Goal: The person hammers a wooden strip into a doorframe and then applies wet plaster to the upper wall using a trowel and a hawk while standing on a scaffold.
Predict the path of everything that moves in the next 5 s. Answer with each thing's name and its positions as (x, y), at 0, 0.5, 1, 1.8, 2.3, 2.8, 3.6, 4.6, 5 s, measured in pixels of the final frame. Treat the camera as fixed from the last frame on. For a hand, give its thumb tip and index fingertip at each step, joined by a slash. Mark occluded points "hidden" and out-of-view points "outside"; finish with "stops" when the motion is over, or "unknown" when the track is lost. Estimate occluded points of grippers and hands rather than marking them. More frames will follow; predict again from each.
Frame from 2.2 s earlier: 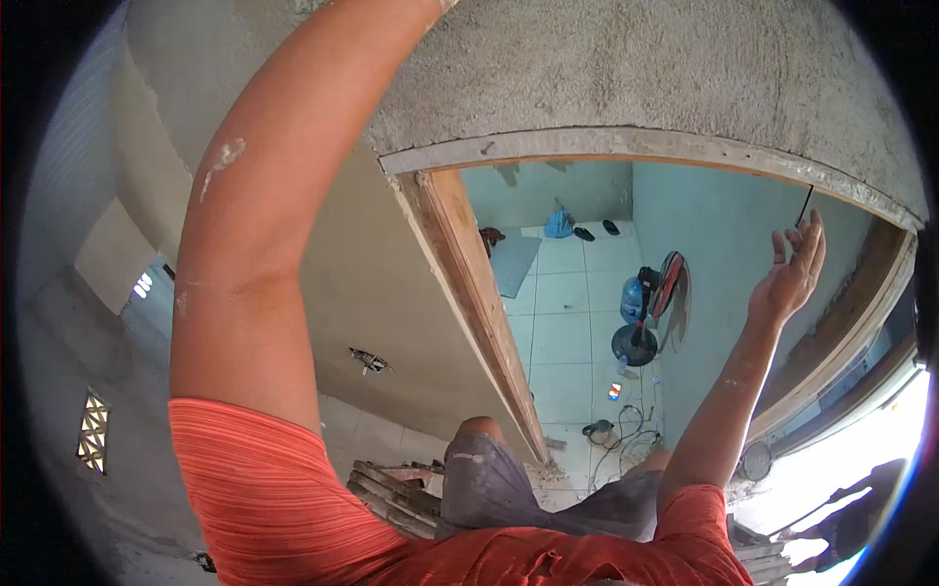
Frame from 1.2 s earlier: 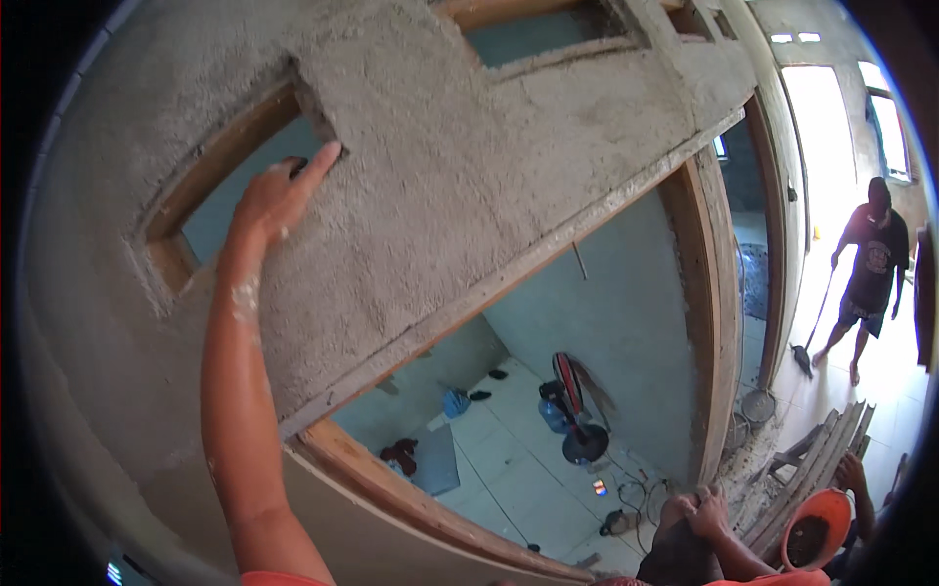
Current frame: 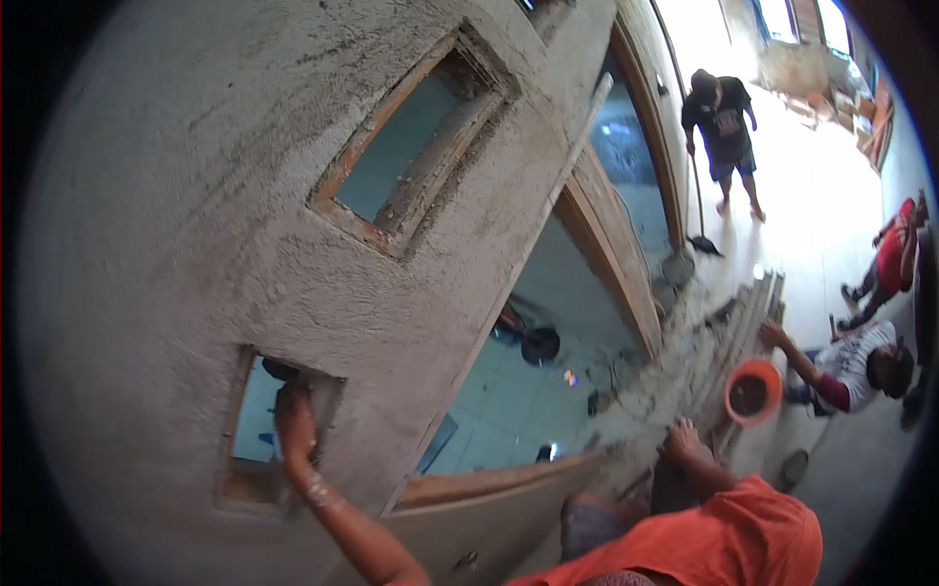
left hand: (304, 392)/(294, 380) (329, 383)/(328, 384) (324, 378)/(315, 371) (322, 379)/(317, 374) unknown
right hand: (656, 449)/(666, 428) (724, 491)/(724, 493) (686, 561)/(691, 555) (710, 510)/(709, 512) unknown

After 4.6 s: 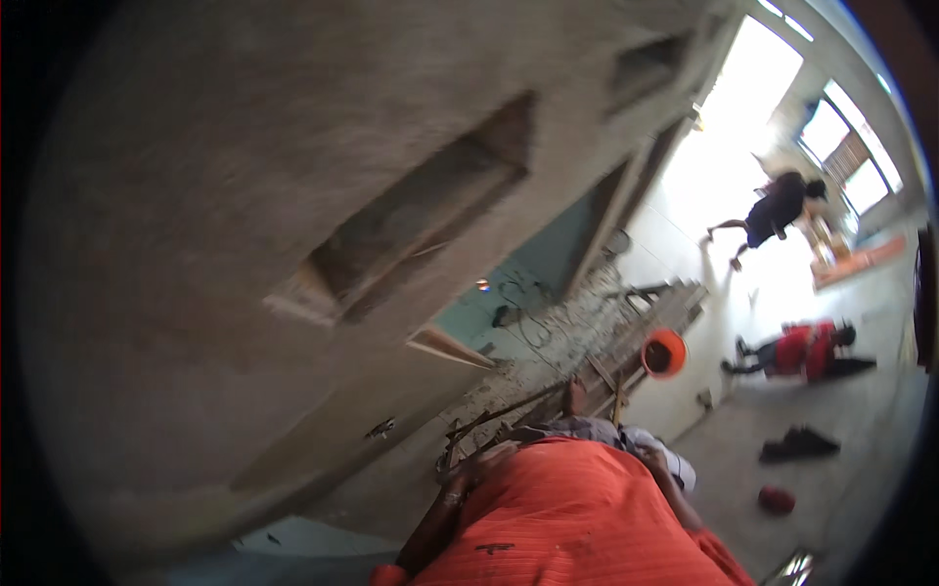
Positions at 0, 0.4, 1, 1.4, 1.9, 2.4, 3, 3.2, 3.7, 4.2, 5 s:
left hand: (509, 456)/(512, 442) (452, 467)/(448, 463) (473, 418)/(474, 406) (477, 271)/(459, 223) (477, 193)/(425, 166) (472, 185)/(436, 174) (550, 145)/(491, 130) (565, 146)/(505, 123) (577, 392)/(558, 362) (523, 464)/(499, 459) (506, 489)/(510, 492)
right hand: (631, 451)/(634, 448) (625, 462)/(628, 459) (610, 474)/(613, 472) (611, 454)/(614, 451) (609, 436)/(611, 423) unknown

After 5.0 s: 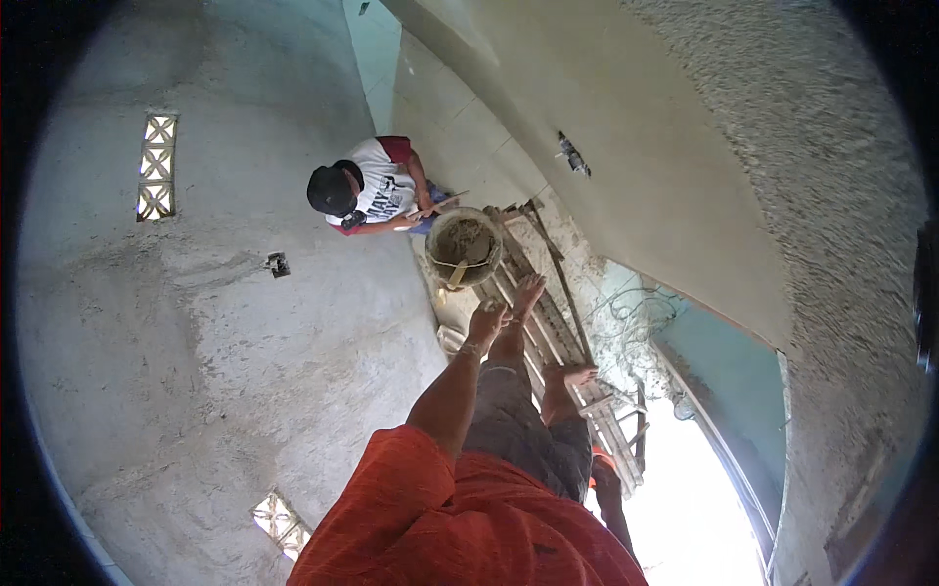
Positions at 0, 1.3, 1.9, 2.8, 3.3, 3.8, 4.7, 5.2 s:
right hand: (595, 469)/(593, 461) (546, 431)/(547, 427) (836, 476)/(847, 475) (592, 403)/(593, 404) (489, 381)/(487, 371) (477, 385)/(475, 378) (477, 401)/(476, 394) (483, 417)/(482, 411)

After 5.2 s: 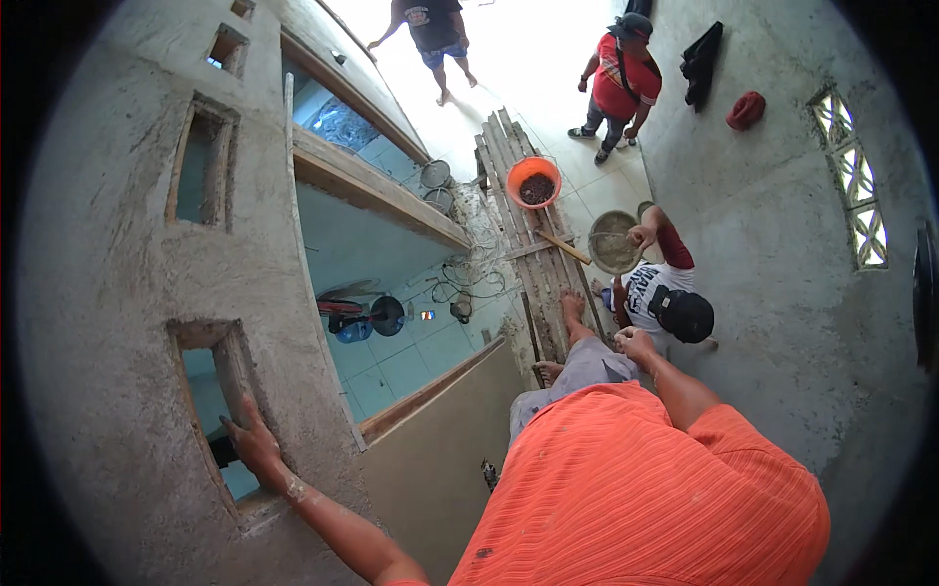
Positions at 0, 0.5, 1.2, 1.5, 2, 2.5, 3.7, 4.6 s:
right hand: (615, 337)/(616, 338) (611, 332)/(613, 331) (609, 337)/(611, 337) (615, 350)/(617, 350) (610, 350)/(612, 352) (606, 386)/(611, 382) (653, 339)/(662, 331) (625, 342)/(631, 337)

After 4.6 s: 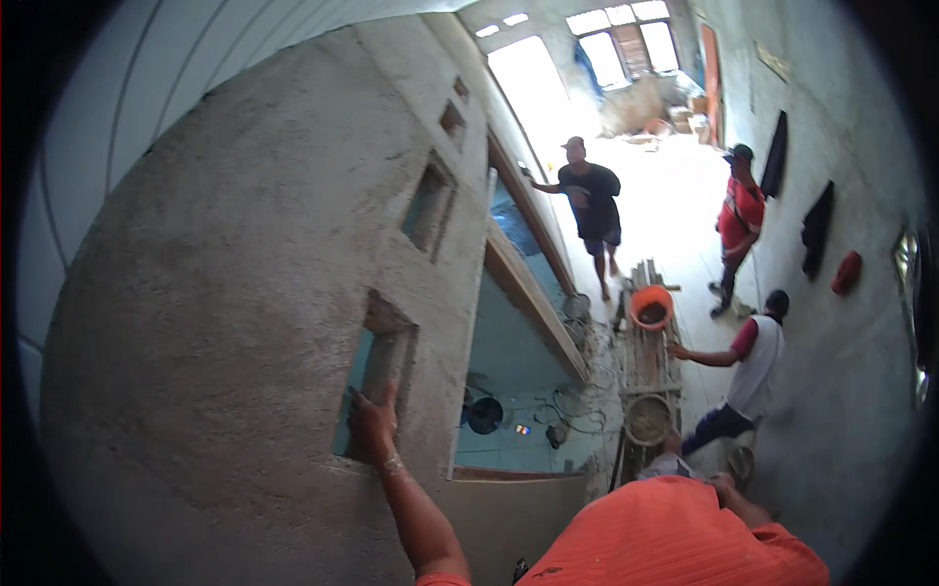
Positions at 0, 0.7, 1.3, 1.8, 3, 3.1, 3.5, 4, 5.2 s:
left hand: (394, 385)/(350, 390) (399, 382)/(352, 388) (408, 390)/(354, 371) (195, 263)/(149, 238) (636, 540)/(624, 540) (644, 542)/(629, 541) (648, 542)/(633, 541) (662, 544)/(636, 543) unknown
right hand: (702, 482)/(708, 480) (700, 463)/(700, 464) (696, 474)/(698, 471) (686, 455)/(687, 457) (691, 430)/(699, 431) (699, 437)/(705, 441) (707, 448)/(709, 453) (674, 506)/(685, 477) (681, 500)/(690, 475)

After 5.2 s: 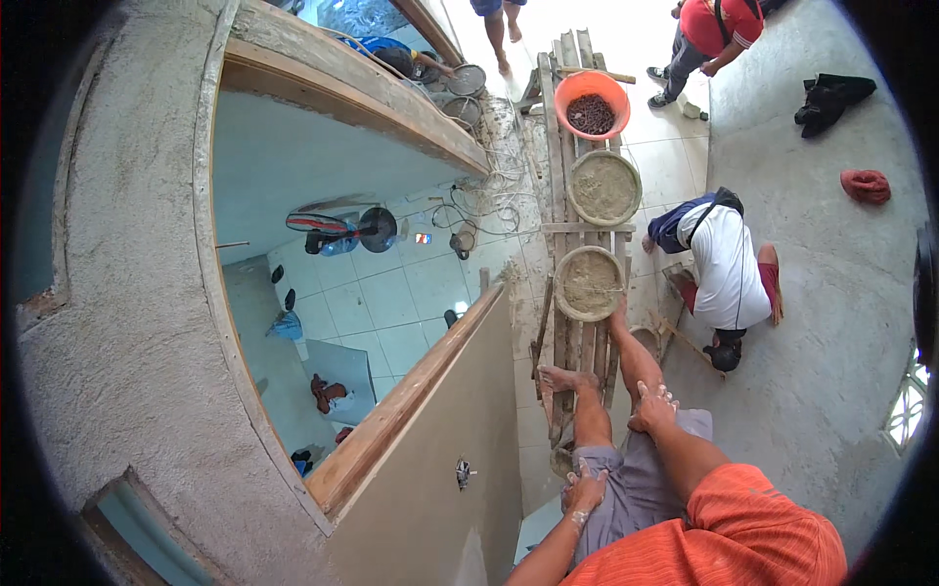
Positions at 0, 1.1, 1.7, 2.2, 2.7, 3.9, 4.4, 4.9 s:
wooden plastering hawk with handle: (676, 280) (676, 280) (676, 280) (676, 280) (653, 277) (579, 362) (587, 349) (594, 337)
right hand: (634, 424)/(645, 383) (633, 413)/(649, 381) (633, 406)/(650, 378) (707, 271)/(710, 267) (668, 282)/(664, 262) (590, 376)/(607, 356) (612, 359)/(597, 352) (598, 360)/(601, 338)

